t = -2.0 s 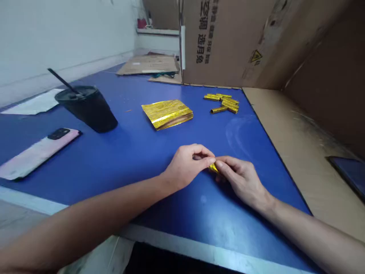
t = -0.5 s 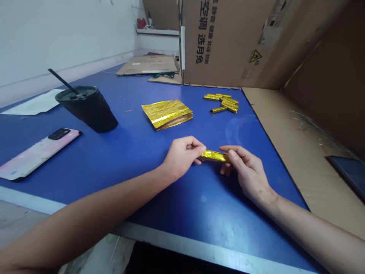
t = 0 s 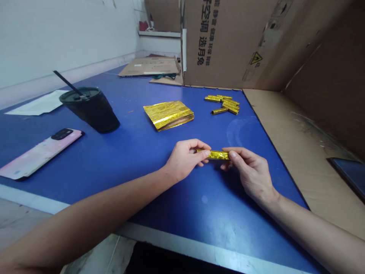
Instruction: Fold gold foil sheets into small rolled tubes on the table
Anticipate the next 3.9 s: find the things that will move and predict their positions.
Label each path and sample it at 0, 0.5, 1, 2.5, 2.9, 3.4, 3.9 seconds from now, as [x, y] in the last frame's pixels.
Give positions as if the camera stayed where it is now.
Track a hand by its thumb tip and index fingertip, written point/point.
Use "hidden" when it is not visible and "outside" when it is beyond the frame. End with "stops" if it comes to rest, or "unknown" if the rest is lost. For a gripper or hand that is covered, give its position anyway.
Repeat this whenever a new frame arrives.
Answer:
rolled gold foil tube: [214, 155] [211, 160] [212, 157] [214, 161] [215, 155] [210, 159] [209, 161]
left hand: [211, 152]/[210, 151] [215, 159]/[216, 157] [214, 159]/[216, 156] [213, 157]/[213, 157] [205, 147]/[205, 149] [205, 151]/[207, 154] [205, 153]/[205, 156]
right hand: [229, 153]/[223, 151] [223, 160]/[220, 158] [223, 161]/[220, 154] [223, 160]/[217, 158] [229, 152]/[222, 154] [224, 162]/[219, 159] [221, 164]/[216, 165]

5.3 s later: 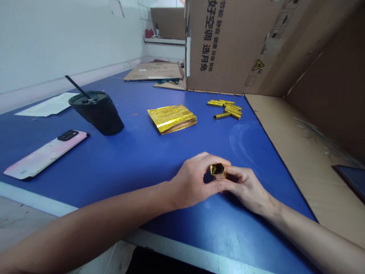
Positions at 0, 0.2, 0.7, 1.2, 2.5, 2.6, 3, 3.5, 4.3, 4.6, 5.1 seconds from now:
rolled gold foil tube: [219, 171] [222, 168] [221, 157] [217, 157] [217, 159] [216, 157] [217, 157] [220, 156] [221, 160] [221, 160] [221, 156]
left hand: [230, 182]/[230, 169] [230, 179]/[226, 159] [217, 163]/[217, 156] [217, 164]/[216, 152] [215, 157]/[213, 153] [214, 155]/[212, 152] [213, 152]/[211, 151] [214, 159]/[218, 156] [216, 164]/[225, 160] [216, 163]/[224, 160] [213, 158]/[217, 152]
right hand: [216, 181]/[215, 185] [219, 176]/[217, 173] [224, 167]/[222, 160] [229, 161]/[224, 158] [229, 162]/[226, 155] [231, 161]/[228, 155] [232, 159]/[229, 155] [234, 158]/[229, 151] [231, 159]/[228, 155] [231, 159]/[227, 157] [235, 155]/[230, 147]

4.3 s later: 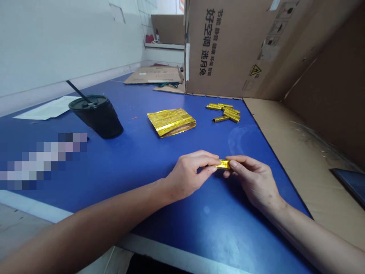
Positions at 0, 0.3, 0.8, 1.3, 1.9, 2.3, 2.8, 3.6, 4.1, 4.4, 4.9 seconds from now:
rolled gold foil tube: [220, 164] [219, 164] [220, 160] [220, 166] [221, 168] [215, 167] [240, 120] stops
gold foil sheet with tan backing: [171, 120] [171, 120] [171, 120] [171, 120] [171, 120] [171, 120] [171, 120] [172, 118] [167, 119] [172, 123] [216, 196]
left hand: [215, 167]/[224, 164] [215, 167]/[223, 163] [212, 161]/[216, 156] [212, 158]/[213, 160] [214, 166]/[216, 163] [209, 161]/[210, 160] [205, 150]/[203, 154] [176, 129]/[171, 124] [176, 130]/[171, 133] [173, 133]/[172, 136] [216, 162]/[210, 163]
right hand: [230, 163]/[227, 158] [230, 163]/[225, 161] [233, 159]/[229, 151] [224, 169]/[219, 161] [223, 169]/[220, 164] [223, 166]/[219, 162] [238, 148]/[230, 149] [229, 156]/[225, 160] [229, 156]/[227, 161] [229, 156]/[226, 161] [235, 152]/[233, 156]

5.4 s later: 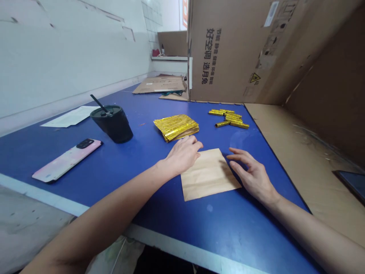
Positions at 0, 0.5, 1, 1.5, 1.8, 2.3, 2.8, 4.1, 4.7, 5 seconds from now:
gold foil sheet with tan backing: [208, 174] [208, 170] [210, 165] [208, 166] [207, 170] [210, 168] [215, 166] [214, 168] [213, 166] [214, 163]
left hand: [199, 154]/[202, 149] [211, 209]/[206, 178] [204, 167]/[202, 165] [207, 173]/[196, 159] [207, 166]/[201, 164] [210, 164]/[205, 164] [207, 159]/[204, 162] [244, 219]/[232, 174] [242, 214]/[234, 169] [223, 189]/[210, 155]
right hand: [231, 163]/[226, 159] [231, 189]/[217, 166] [228, 166]/[220, 164] [227, 169]/[224, 171] [227, 170]/[224, 173] [233, 159]/[237, 170] [234, 158]/[231, 160] [233, 162]/[232, 166] [213, 188]/[212, 160] [215, 181]/[216, 158]

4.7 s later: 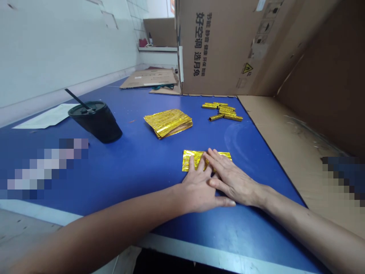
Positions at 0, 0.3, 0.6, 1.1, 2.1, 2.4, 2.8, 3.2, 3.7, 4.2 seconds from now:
gold foil sheet with tan backing: [208, 161] [208, 157] [210, 156] [213, 162] [207, 152] [209, 150] [212, 152] stops
left hand: [238, 206]/[230, 162] [219, 183]/[205, 150] [212, 179]/[201, 150] unknown
right hand: [209, 183]/[207, 155] [211, 176]/[211, 152] [218, 167]/[217, 147] [224, 152]/[228, 137] unknown

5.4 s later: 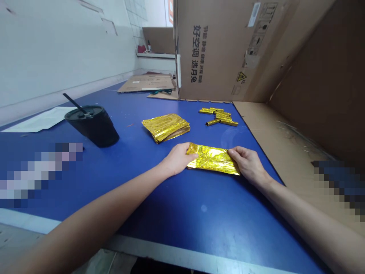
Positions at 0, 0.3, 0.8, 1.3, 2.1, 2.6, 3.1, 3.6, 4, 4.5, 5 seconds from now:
gold foil sheet with tan backing: [213, 158] [213, 166] [213, 163] [214, 159] [217, 159] [217, 158] [215, 157] [218, 157] [214, 156] [214, 157] [196, 153]
left hand: [198, 155]/[197, 154] [209, 172]/[208, 148] [222, 197]/[215, 160] [214, 187]/[204, 156] [221, 203]/[215, 166] [245, 180]/[233, 151] [209, 174]/[204, 150] [208, 175]/[203, 150] unknown
right hand: [228, 149]/[230, 159] [225, 156]/[228, 163] [204, 190]/[202, 160] [215, 172]/[218, 151] [222, 162]/[224, 147] [219, 162]/[222, 148] [218, 161]/[222, 147] [199, 183]/[200, 154] [220, 162]/[225, 146] stops

